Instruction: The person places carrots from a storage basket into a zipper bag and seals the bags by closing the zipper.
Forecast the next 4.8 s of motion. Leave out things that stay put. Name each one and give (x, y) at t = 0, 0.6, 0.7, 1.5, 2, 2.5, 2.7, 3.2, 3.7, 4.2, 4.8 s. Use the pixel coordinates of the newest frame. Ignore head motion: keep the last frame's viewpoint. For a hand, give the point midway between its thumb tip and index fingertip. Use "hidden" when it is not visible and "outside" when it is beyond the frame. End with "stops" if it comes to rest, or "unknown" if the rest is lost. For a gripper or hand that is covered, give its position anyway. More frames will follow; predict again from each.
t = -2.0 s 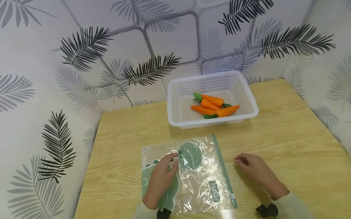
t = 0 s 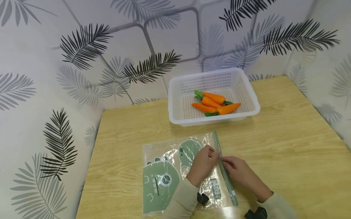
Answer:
clear zipper bag with green dinosaur print: (187, 174) (186, 174) (186, 174) (183, 175) (181, 176) (181, 167) (179, 165) (179, 165) (176, 162) stops
left hand: (215, 148) (211, 150) (212, 151) (215, 163) (211, 163) (202, 156) (199, 154) (190, 152) (175, 149) (172, 148) (182, 151)
right hand: (218, 156) (218, 155) (220, 154) (218, 152) (216, 147) (216, 142) (216, 141) (215, 141) (216, 140) (214, 140) (217, 138)

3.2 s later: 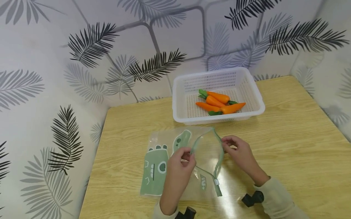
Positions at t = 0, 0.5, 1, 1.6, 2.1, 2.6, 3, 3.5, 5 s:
clear zipper bag with green dinosaur print: (182, 163) (179, 159) (179, 158) (180, 159) (181, 158) (176, 157) stops
orange carrot with green leaves: (233, 108) (233, 108) (233, 108) (233, 108) (233, 108) (233, 108) (233, 108) (233, 108) (223, 106)
left hand: (193, 150) (179, 146) (176, 146) (186, 149) (182, 145) (178, 144) (178, 144) stops
right hand: (219, 140) (219, 139) (218, 139) (221, 137) (219, 134) (229, 118) (229, 109) (224, 108) (215, 109)

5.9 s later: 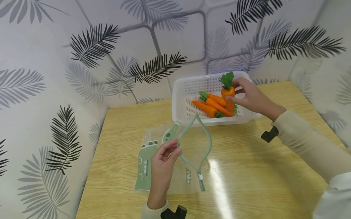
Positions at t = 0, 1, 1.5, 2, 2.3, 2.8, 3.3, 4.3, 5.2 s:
orange carrot with green leaves: (229, 97) (222, 106) (212, 118) (204, 124) (202, 124) (196, 126) (192, 128) hidden (169, 168)
left hand: (179, 143) (179, 142) (179, 142) (180, 142) (179, 143) (181, 143) (180, 143) (178, 141) (169, 143)
right hand: (225, 95) (231, 97) (220, 112) (209, 121) (207, 121) (202, 124) (197, 126) (200, 123) (214, 111)

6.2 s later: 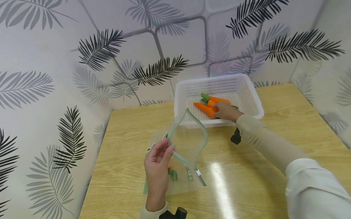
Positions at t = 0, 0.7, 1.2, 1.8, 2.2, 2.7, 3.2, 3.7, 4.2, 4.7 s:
orange carrot with green leaves: (206, 109) (204, 111) (203, 111) (204, 105) (210, 102) (212, 96) (222, 97) (221, 111) (209, 118) (203, 122)
right hand: (211, 114) (209, 113) (208, 111) (208, 103) (212, 97) (220, 92) (235, 91) (229, 105) (216, 112) (208, 114)

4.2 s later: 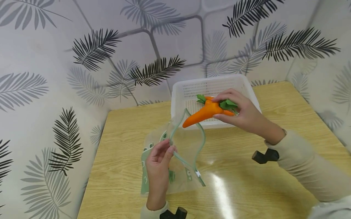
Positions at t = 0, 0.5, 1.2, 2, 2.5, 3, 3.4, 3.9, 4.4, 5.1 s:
orange carrot with green leaves: (203, 114) (196, 117) (189, 122) (186, 123) (186, 142) (176, 158) (171, 158) stops
right hand: (213, 110) (205, 113) (194, 118) (190, 121) (190, 122) (195, 118) (205, 109) (214, 107) (209, 106) (222, 103)

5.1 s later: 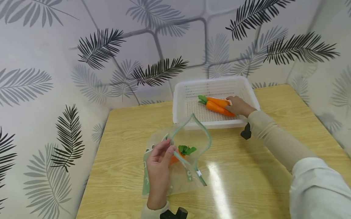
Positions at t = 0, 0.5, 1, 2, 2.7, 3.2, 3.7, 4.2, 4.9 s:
orange carrot with green leaves: (220, 102) (220, 101) (219, 102) (220, 95) hidden (233, 93) (216, 96) (207, 102) (202, 111)
right hand: (223, 104) (222, 104) (221, 105) (221, 99) (226, 93) (232, 94) (226, 97) (219, 105) (209, 112)

